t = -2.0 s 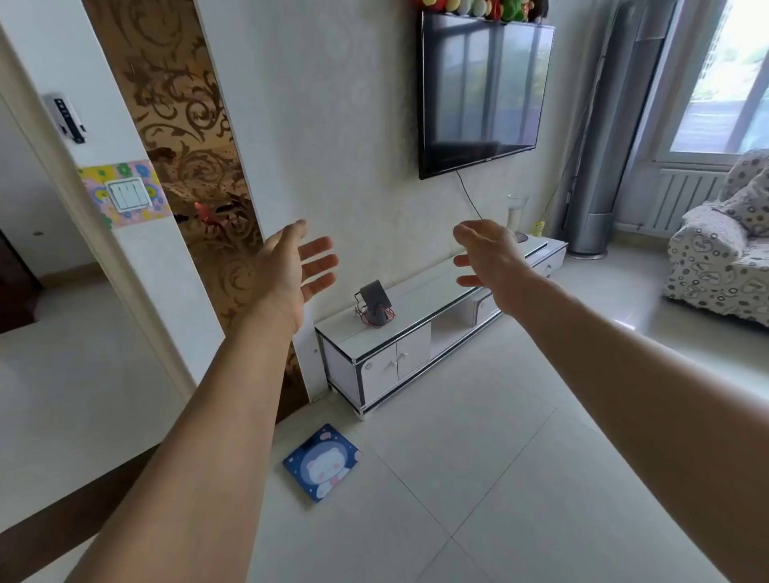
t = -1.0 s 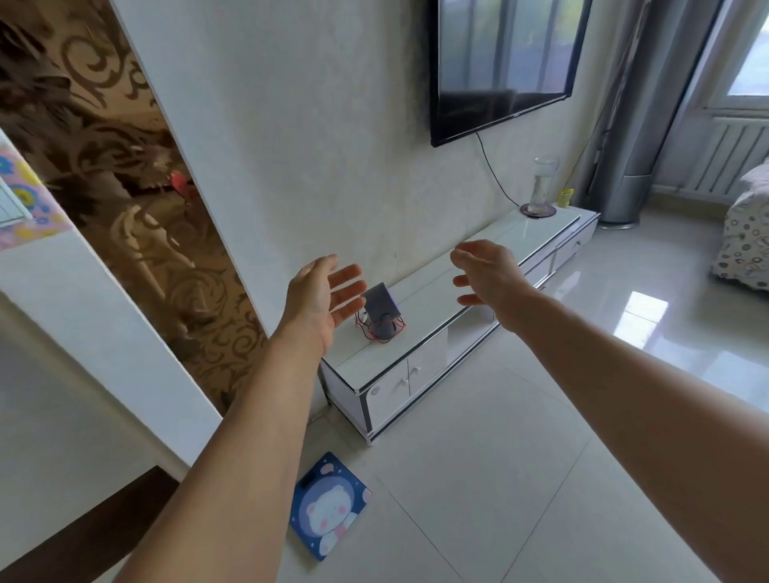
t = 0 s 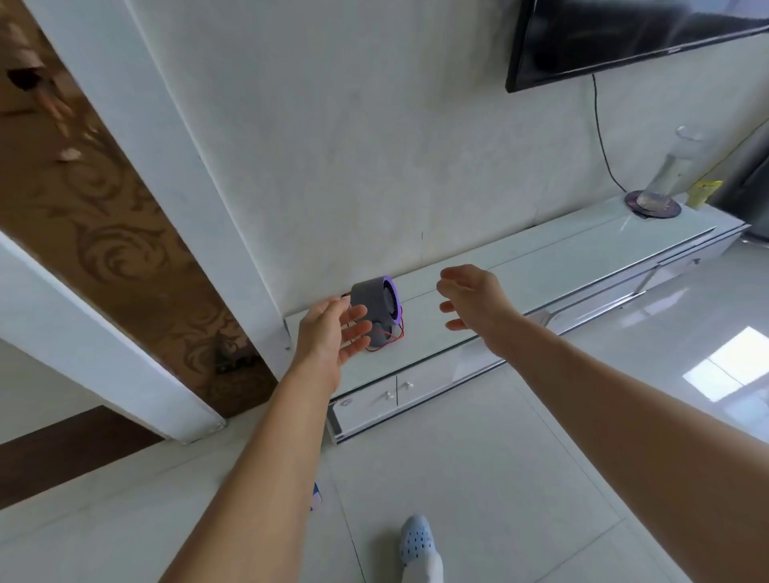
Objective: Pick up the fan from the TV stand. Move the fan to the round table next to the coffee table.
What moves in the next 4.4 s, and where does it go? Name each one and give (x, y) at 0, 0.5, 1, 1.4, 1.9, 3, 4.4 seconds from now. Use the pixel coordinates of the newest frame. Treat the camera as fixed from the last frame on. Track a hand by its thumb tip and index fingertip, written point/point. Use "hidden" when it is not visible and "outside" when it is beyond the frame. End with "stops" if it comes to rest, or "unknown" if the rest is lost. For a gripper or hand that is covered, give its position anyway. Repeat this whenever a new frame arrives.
grey and purple desk fan: (376, 308) (376, 308) (376, 308) (376, 308) (373, 307) (358, 303) (365, 200)
red power cord with white plug: (393, 339) (393, 339) (393, 339) (393, 339) (380, 346) (372, 349) (387, 265)
left hand: (345, 301)/(354, 299) (365, 295)/(365, 293) (374, 324)/(366, 327) (393, 335)/(359, 337) (388, 330)/(372, 335) (363, 341)/(353, 331) (362, 255)/(345, 238)
right hand: (442, 283)/(440, 274) (416, 262)/(415, 259) (409, 289)/(405, 285) (413, 310)/(410, 297) (399, 314)/(396, 301) (391, 316)/(381, 308) (408, 233)/(401, 228)

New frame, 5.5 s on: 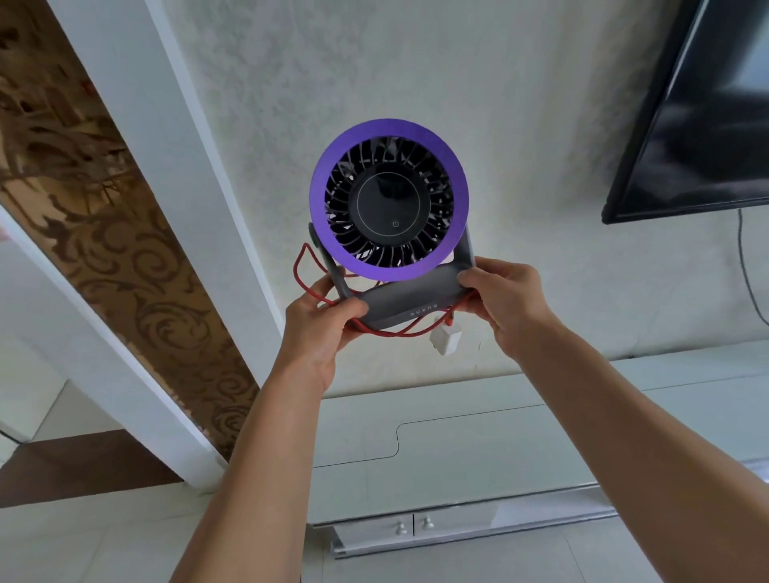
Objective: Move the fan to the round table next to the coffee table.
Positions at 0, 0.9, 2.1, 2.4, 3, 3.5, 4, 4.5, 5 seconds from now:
grey and purple desk fan: (389, 216) (639, 230) hidden hidden hidden hidden hidden hidden hidden
red power cord with white plug: (408, 333) (575, 439) hidden hidden hidden hidden hidden hidden hidden
left hand: (368, 307)/(355, 276) (519, 348)/(520, 299) unknown
right hand: (464, 286)/(453, 272) (733, 422)/(743, 404) unknown

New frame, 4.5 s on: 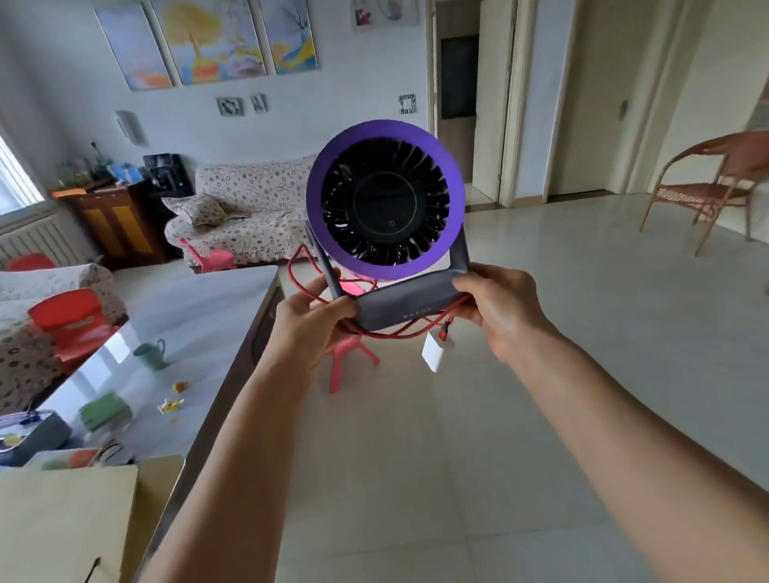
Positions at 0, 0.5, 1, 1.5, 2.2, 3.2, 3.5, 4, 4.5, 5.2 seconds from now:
grey and purple desk fan: (386, 216) (438, 168) (464, 147) (450, 135) (447, 123) (433, 117) (430, 115) (432, 113) (425, 117) (412, 114)
red power cord with white plug: (406, 334) (451, 246) (477, 204) (459, 179) (454, 156) (438, 141) (435, 138) (437, 132) (432, 134) (417, 129)
left hand: (357, 311)/(349, 283) (419, 231)/(410, 218) (451, 194)/(441, 185) (439, 172)/(434, 166) (440, 150)/(440, 144) (428, 136)/(425, 134) (425, 133)/(423, 131) (429, 129)/(427, 126) (424, 131)/(420, 129) (410, 127)/(406, 125)
right hand: (455, 287)/(450, 278) (483, 211)/(482, 204) (499, 177)/(500, 170) (476, 159)/(475, 155) (467, 142)/(466, 138) (447, 130)/(447, 128) (444, 128)/(443, 127) (444, 125)/(444, 122) (437, 126)/(437, 125) (422, 122)/(422, 119)

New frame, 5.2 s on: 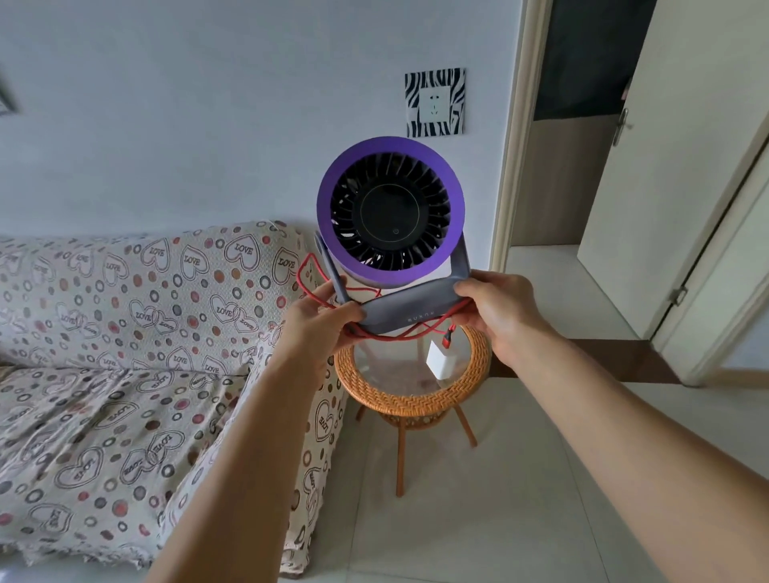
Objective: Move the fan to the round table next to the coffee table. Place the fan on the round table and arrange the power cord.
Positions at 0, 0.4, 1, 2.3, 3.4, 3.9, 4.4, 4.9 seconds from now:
grey and purple desk fan: (390, 226) (403, 202) (411, 212) (406, 294) (406, 328) stops
red power cord with white plug: (411, 335) (423, 275) (429, 255) (416, 334) (413, 362) (411, 365) (415, 364) (423, 364)
left hand: (365, 316)/(354, 286) (390, 266)/(380, 247) (407, 255)/(403, 239) (397, 325)/(398, 310) (394, 351)/(395, 341) (393, 355)/(391, 343) (416, 373)/(401, 362) (417, 356)/(404, 348)
right hand: (455, 285)/(458, 281) (455, 242)/(452, 234) (447, 232)/(444, 225) (430, 315)/(431, 308) (425, 346)/(427, 341) (424, 347)/(428, 348) (425, 349)/(426, 338) (421, 359)/(424, 348)

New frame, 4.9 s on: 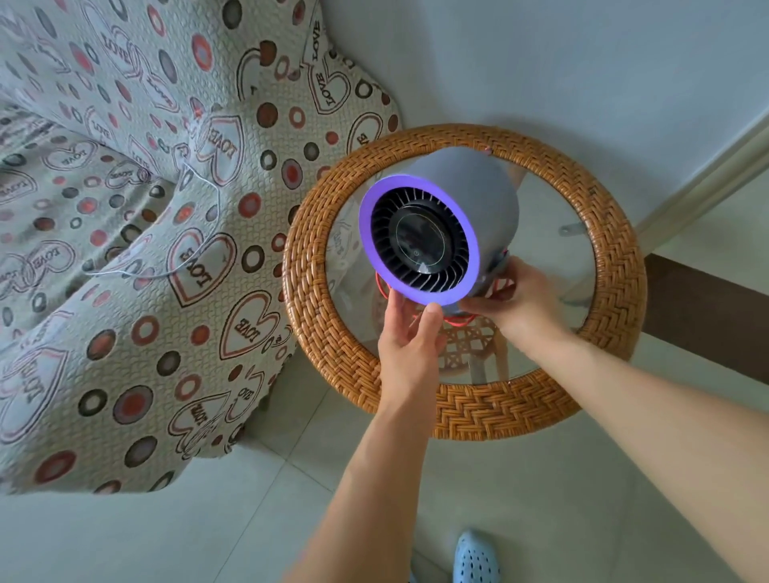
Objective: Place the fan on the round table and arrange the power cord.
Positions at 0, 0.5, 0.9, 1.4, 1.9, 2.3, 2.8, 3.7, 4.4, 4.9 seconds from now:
grey and purple desk fan: (437, 231) (425, 231) (424, 221) stops
red power cord with white plug: (451, 321) (425, 326) (415, 319) (416, 319) (419, 319) (419, 320) (459, 300) (478, 275) (493, 277) (499, 279)
left hand: (441, 304)/(420, 268) (395, 299)/(383, 263) (370, 276)/(371, 251) (367, 278)/(374, 255) (371, 281)/(379, 259) (371, 285)/(382, 260) (444, 322)/(458, 318) (473, 304)/(470, 286) (494, 290)/(494, 281) (491, 304)/(498, 291)
right hand: (455, 303)/(476, 276) (428, 308)/(445, 296) (424, 298)/(431, 299) (424, 297)/(434, 293) (427, 298)/(435, 291) (428, 297)/(434, 294) (479, 302)/(472, 294) (475, 279)/(480, 296) (483, 320)/(474, 317) (513, 219)/(496, 260)

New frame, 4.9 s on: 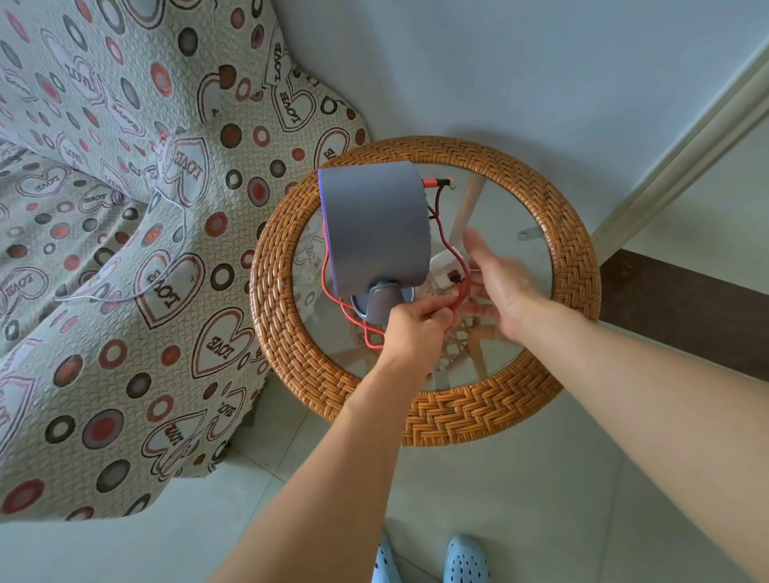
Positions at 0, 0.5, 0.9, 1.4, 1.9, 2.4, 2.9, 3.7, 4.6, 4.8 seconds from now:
red power cord with white plug: (453, 286) (447, 280) (444, 285) (448, 289) (457, 331) (429, 353) (385, 360) (358, 375) (323, 333) (326, 330)
left hand: (446, 311)/(454, 298) (453, 298)/(454, 294) (457, 299)/(458, 301) (457, 315)/(463, 313) (466, 368)/(469, 364) (407, 364)/(417, 373) (358, 397)/(367, 398) (358, 389)/(349, 391) (339, 354)/(335, 354) (339, 357)/(345, 357)
right hand: (460, 229)/(451, 268) (461, 262)/(447, 265) (455, 269)/(444, 275) (466, 268)/(463, 269) (446, 306)/(457, 303) (421, 328)/(433, 344) (397, 342)/(396, 347) (381, 349)/(376, 344) (336, 341)/(358, 323) (336, 339)/(348, 333)

